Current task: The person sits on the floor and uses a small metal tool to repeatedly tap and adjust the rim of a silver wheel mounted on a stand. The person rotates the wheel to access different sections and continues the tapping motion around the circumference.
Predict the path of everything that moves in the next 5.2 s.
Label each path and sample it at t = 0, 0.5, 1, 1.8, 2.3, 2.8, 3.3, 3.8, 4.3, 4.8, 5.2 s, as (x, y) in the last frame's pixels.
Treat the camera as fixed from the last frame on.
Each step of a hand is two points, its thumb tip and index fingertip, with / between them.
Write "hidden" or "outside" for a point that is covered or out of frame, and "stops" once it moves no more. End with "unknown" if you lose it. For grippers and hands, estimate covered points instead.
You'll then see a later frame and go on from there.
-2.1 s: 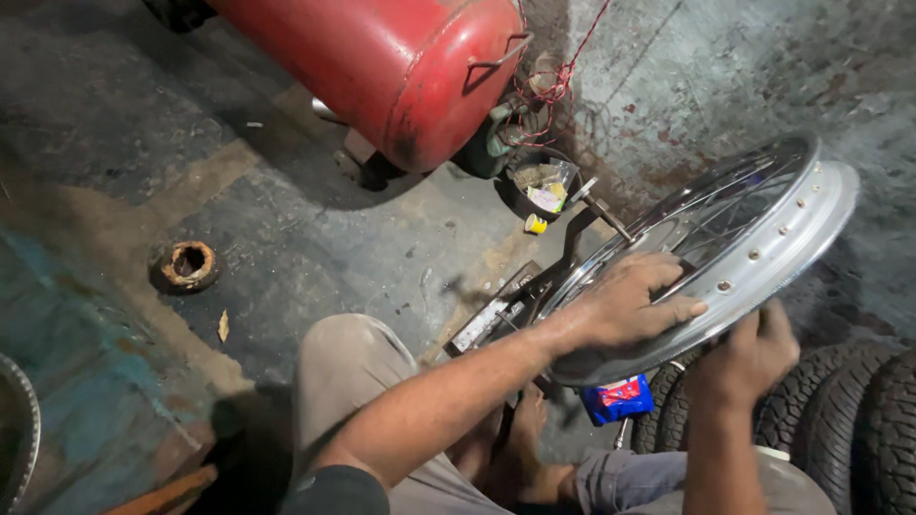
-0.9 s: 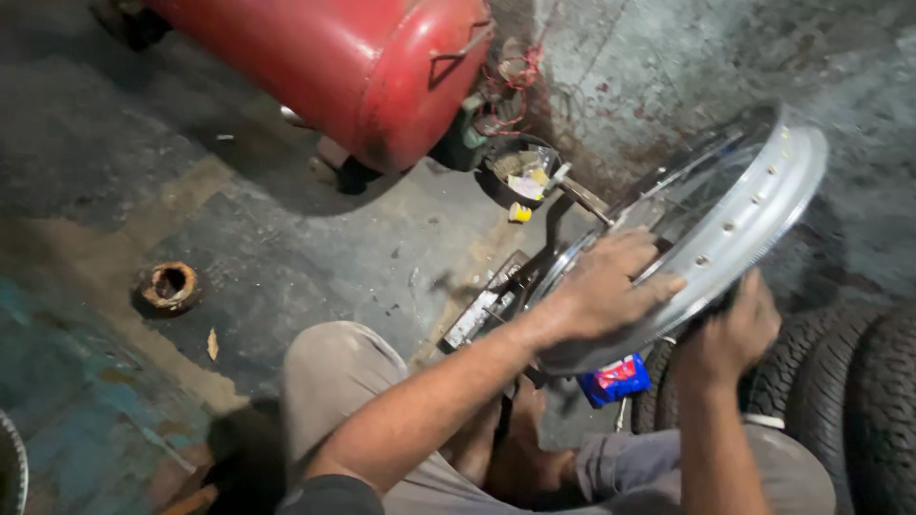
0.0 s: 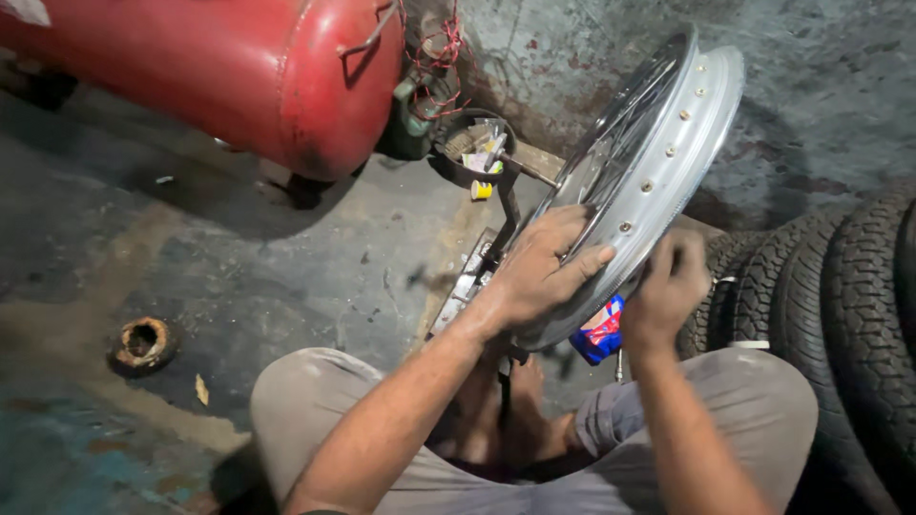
silver spoked wheel rim: (630, 189) (632, 190) (594, 191) (510, 212) (509, 222) (510, 226) (510, 220) (505, 220) (535, 225) (496, 220) (525, 225)
small metal spoke wrench: (641, 269) (603, 273) (615, 261) (573, 263) (515, 308) (513, 311) (515, 310) (515, 310) (517, 308) (530, 288) (532, 298)
left hand: (607, 257)/(595, 234) (600, 242)/(597, 224) (628, 125)/(625, 100) (458, 263)/(460, 252) (467, 269)/(464, 259) (468, 313)/(482, 290) (489, 316)/(492, 302) (487, 317)/(491, 305) (505, 303)/(511, 285) (478, 321)/(484, 312) (494, 311)/(494, 291)
right hand: (657, 243)/(648, 244) (604, 276)/(602, 266) (609, 270)/(645, 230) (575, 280)/(578, 273) (520, 326)/(522, 311) (517, 323)/(518, 317) (520, 321)/(520, 316) (519, 323)/(519, 315) (521, 321)/(521, 313) (534, 307)/(540, 298) (549, 310)/(547, 295)

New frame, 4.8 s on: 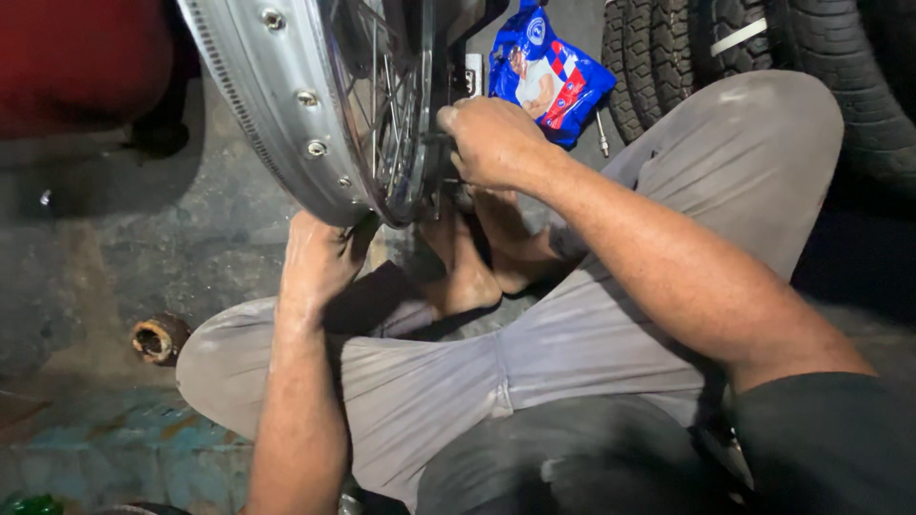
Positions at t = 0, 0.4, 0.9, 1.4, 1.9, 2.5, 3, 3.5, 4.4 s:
silver spoked wheel rim: (315, 89) (319, 86) outside outside outside outside outside stops
small metal spoke wrench: (435, 137) (411, 163) (386, 76) (429, 38) (428, 24) (444, 24) (440, 70) (453, 111) (428, 96)
left hand: (375, 218)/(373, 206) (351, 214)/(338, 191) (272, 77)/(286, 70) (298, 87)/(315, 68) (293, 73)/(316, 91) (300, 81)/(316, 64) (309, 86)/(277, 47) (307, 107)/(337, 61) (310, 111)/(329, 41)
right hand: (450, 158)/(454, 141) (437, 166)/(431, 147) (403, 78)/(390, 64) (410, 17)/(403, 10) (418, 20)/(409, 5) (443, 2)/(457, 35) (452, 77)/(449, 94) (468, 105)/(471, 121) (437, 95)/(436, 96)

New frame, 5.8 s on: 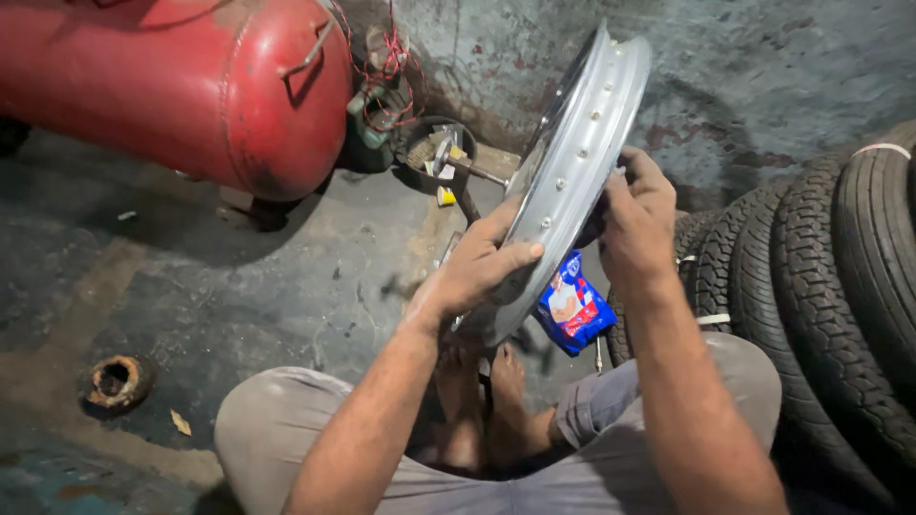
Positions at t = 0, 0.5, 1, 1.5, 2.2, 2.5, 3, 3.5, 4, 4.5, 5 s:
small metal spoke wrench: (613, 179) (610, 239) (614, 201) (585, 246) (583, 248) (569, 268) (587, 257) (587, 248) (595, 223) (589, 248) hidden
left hand: (538, 254)/(543, 200) (554, 234)/(537, 210) (548, 235)/(541, 224) (542, 232)/(537, 224) (546, 242)/(538, 226) (547, 241)/(532, 251) (546, 243)/(544, 239) (548, 246)/(537, 238) (538, 256)/(534, 225) (547, 237)/(525, 236) (545, 246)/(532, 219)
right hand: (606, 174)/(603, 154) (630, 240)/(653, 232) (620, 214)/(634, 189) (579, 261)/(586, 251) (588, 249)/(591, 239) (559, 277)/(555, 264) (582, 267)/(586, 247) (584, 257)/(587, 241) (608, 234)/(610, 221) (583, 244)/(582, 239) (596, 230)/(593, 233)

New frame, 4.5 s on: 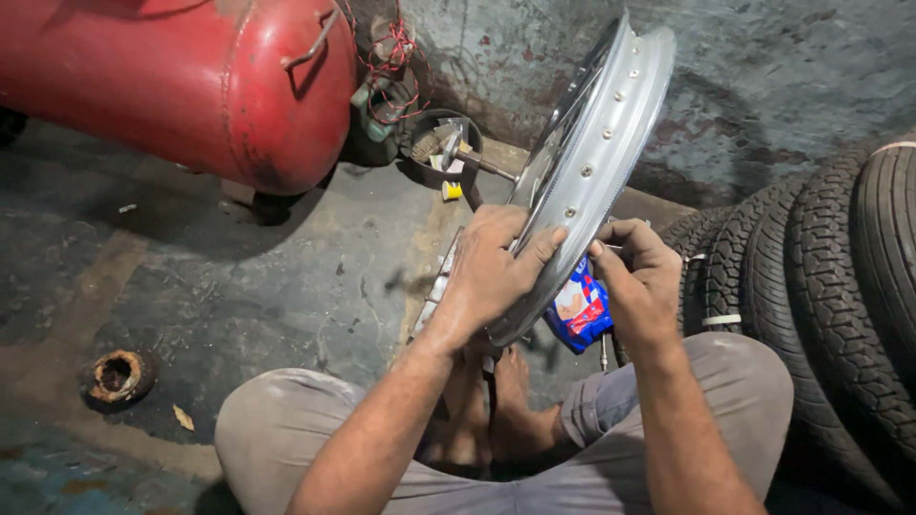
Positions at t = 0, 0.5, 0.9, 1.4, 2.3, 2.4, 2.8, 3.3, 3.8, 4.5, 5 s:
small metal spoke wrench: (601, 248) hidden hidden hidden (573, 286) (583, 273) (580, 268) (599, 256) (589, 279) (605, 242) (585, 296)
left hand: (559, 236)/(535, 234) (556, 245)/(543, 216) (558, 235)/(532, 234) (559, 241)/(546, 219) (557, 251)/(545, 202) (560, 251)/(545, 190) (556, 236)/(547, 201) (557, 250)/(558, 213) (556, 255)/(559, 216) (559, 251)/(559, 235) (556, 251)/(559, 211)
right hand: (595, 243)/(594, 238) (609, 229)/(605, 233) (585, 263)/(573, 278) (571, 290)/(554, 300) (570, 283)/(560, 291) (590, 270)/(581, 274) (584, 273)/(579, 282) (616, 233)/(604, 260) (625, 263)/(590, 275) (608, 224)/(603, 226) (614, 298)/(587, 270)

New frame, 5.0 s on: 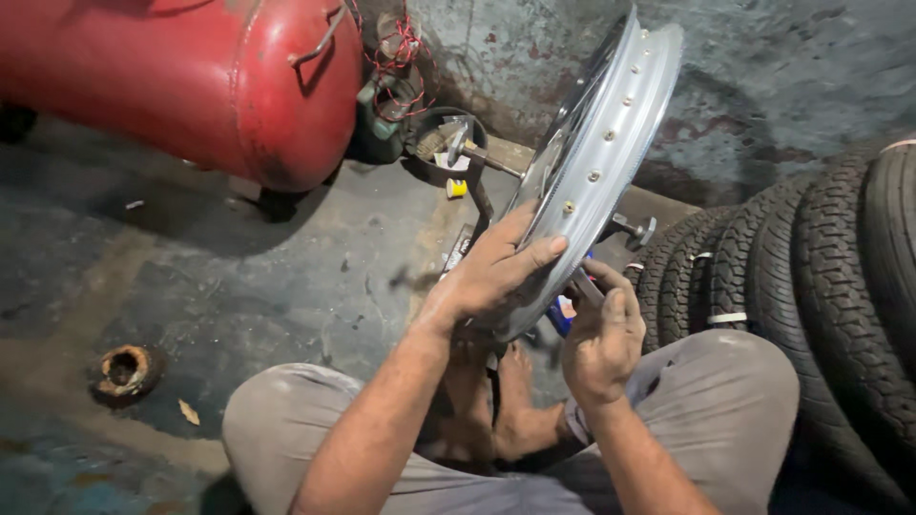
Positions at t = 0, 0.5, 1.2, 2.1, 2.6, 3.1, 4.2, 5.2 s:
small metal spoke wrench: (588, 289) (599, 270) (617, 242) (635, 188) (572, 284) (633, 198) (607, 237) (637, 223)
left hand: (560, 243)/(564, 204) (555, 249)/(559, 207) (554, 242)/(537, 209) (550, 234)/(543, 215) (557, 229)/(550, 217) (555, 237)/(550, 222) (553, 242)/(555, 219) (552, 240)/(547, 183)
right hand: (617, 292)/(591, 264) (623, 176)/(604, 173) (622, 240)/(632, 228) (625, 206)/(669, 153) (562, 279)/(552, 266) (626, 222)/(654, 195) (609, 245)/(612, 236) (642, 231)/(648, 232)

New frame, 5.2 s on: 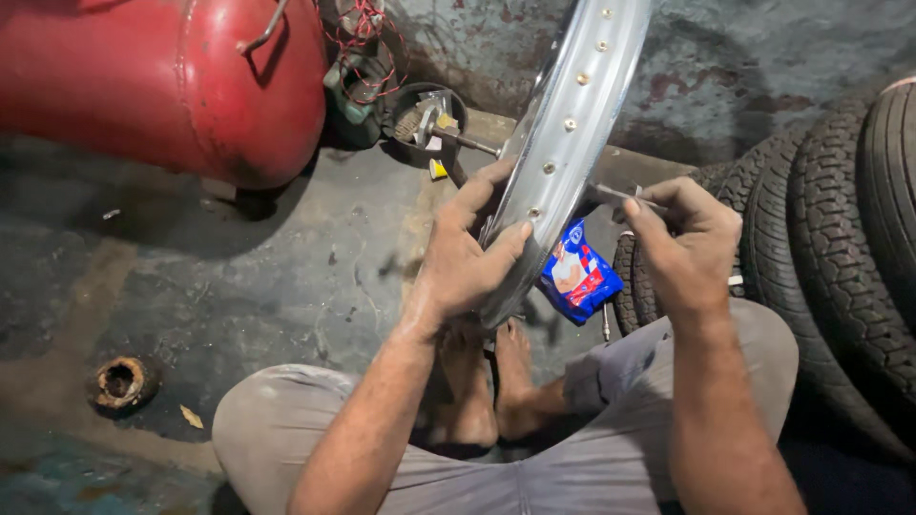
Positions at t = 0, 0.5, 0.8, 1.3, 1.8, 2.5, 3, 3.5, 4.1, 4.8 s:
silver spoked wheel rim: (555, 150) (551, 148) (546, 153) (550, 151) (552, 150) (541, 160) (549, 145) (531, 152) (536, 161) (461, 198)
small metal spoke wrench: (618, 196) (574, 207) (569, 218) (562, 234) (555, 249) (570, 194) (553, 222) (536, 247) (571, 232) (555, 243)
left hand: (528, 226)/(516, 166) (529, 212)/(526, 199) (523, 219)/(529, 207) (526, 215)/(522, 200) (528, 213)/(523, 196) (519, 216)/(516, 190) (518, 222)/(517, 188) (513, 215)/(507, 188) (563, 68)/(560, 79) (406, 289)/(416, 277)
right hand: (624, 204)/(631, 205) (576, 193)/(574, 207) (587, 148)/(570, 156) (589, 163)/(569, 181) (556, 249)/(543, 273) (577, 194)/(566, 226) (543, 281)/(531, 308) (538, 248)/(538, 259) (568, 238)/(570, 263) (553, 248)/(556, 248)

